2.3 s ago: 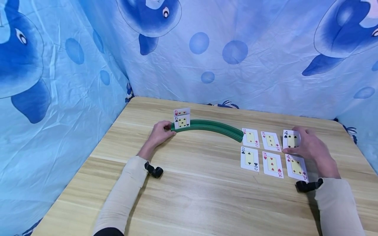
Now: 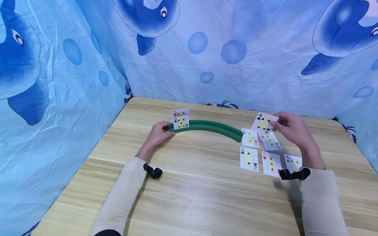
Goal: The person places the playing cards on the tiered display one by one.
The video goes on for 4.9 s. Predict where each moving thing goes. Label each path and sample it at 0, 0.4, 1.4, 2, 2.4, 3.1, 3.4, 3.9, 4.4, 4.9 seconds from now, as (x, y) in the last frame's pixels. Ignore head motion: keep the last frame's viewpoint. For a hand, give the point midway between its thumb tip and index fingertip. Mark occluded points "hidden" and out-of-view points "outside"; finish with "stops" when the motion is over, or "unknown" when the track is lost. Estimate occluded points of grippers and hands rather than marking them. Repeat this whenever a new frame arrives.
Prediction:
four of spades playing card: (265, 123) (253, 120) (223, 115) (210, 112) (203, 113) (200, 113) stops
right hand: (269, 121) (257, 117) (225, 111) (212, 108) (204, 108) (200, 108) (200, 108) (200, 111) (200, 112) (213, 112)

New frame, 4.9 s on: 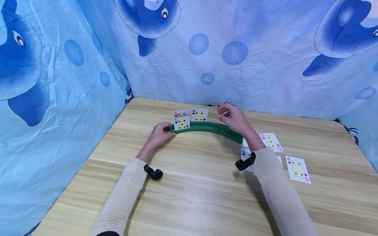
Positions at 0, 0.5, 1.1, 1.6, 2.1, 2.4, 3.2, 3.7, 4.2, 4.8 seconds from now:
right hand: (214, 113) (231, 122) (256, 133) (271, 141) (282, 150) (288, 155) (293, 170) stops

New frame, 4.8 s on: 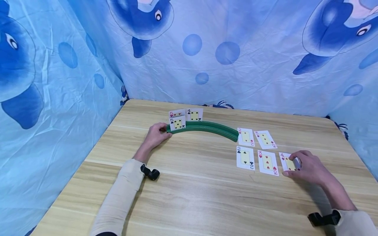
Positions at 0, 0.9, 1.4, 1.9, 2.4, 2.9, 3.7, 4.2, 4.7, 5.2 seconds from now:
four of diamonds playing card: (291, 163) (290, 163) (292, 161) (294, 162) (298, 163) (298, 159) (281, 141) (268, 136) (254, 131) (237, 124)
right hand: (286, 168) (286, 168) (288, 163) (291, 162) (303, 159) (303, 158) (286, 141) (272, 136) (257, 129) (240, 122)

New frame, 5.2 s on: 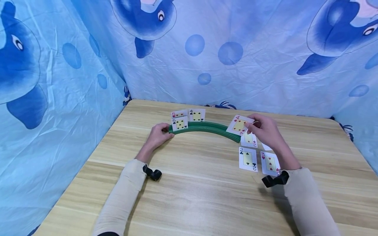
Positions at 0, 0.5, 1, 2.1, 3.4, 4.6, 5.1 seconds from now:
four of diamonds playing card: (240, 125) (226, 122) (214, 118) (201, 118) (197, 122) stops
right hand: (243, 123) (228, 118) (216, 114) (202, 115) (197, 118) (230, 114) (246, 120)

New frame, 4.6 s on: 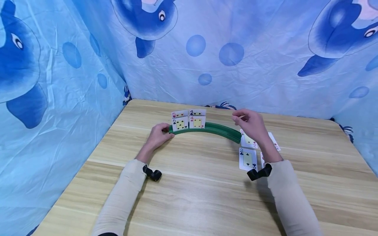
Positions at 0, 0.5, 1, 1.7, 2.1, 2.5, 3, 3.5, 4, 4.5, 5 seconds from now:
right hand: (230, 115) (247, 121) (262, 125) (266, 139) (264, 143) (264, 144) (264, 145) (264, 145) (264, 141) (269, 138) (277, 136)

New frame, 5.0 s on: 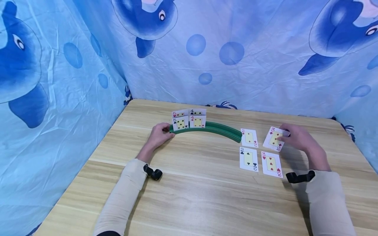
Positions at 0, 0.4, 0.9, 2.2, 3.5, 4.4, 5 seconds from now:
three of diamonds playing card: (275, 139) (270, 130) (256, 123) (224, 115) (215, 117) stops
right hand: (277, 135) (272, 128) (258, 120) (225, 111) (215, 115) (235, 120) (249, 127)

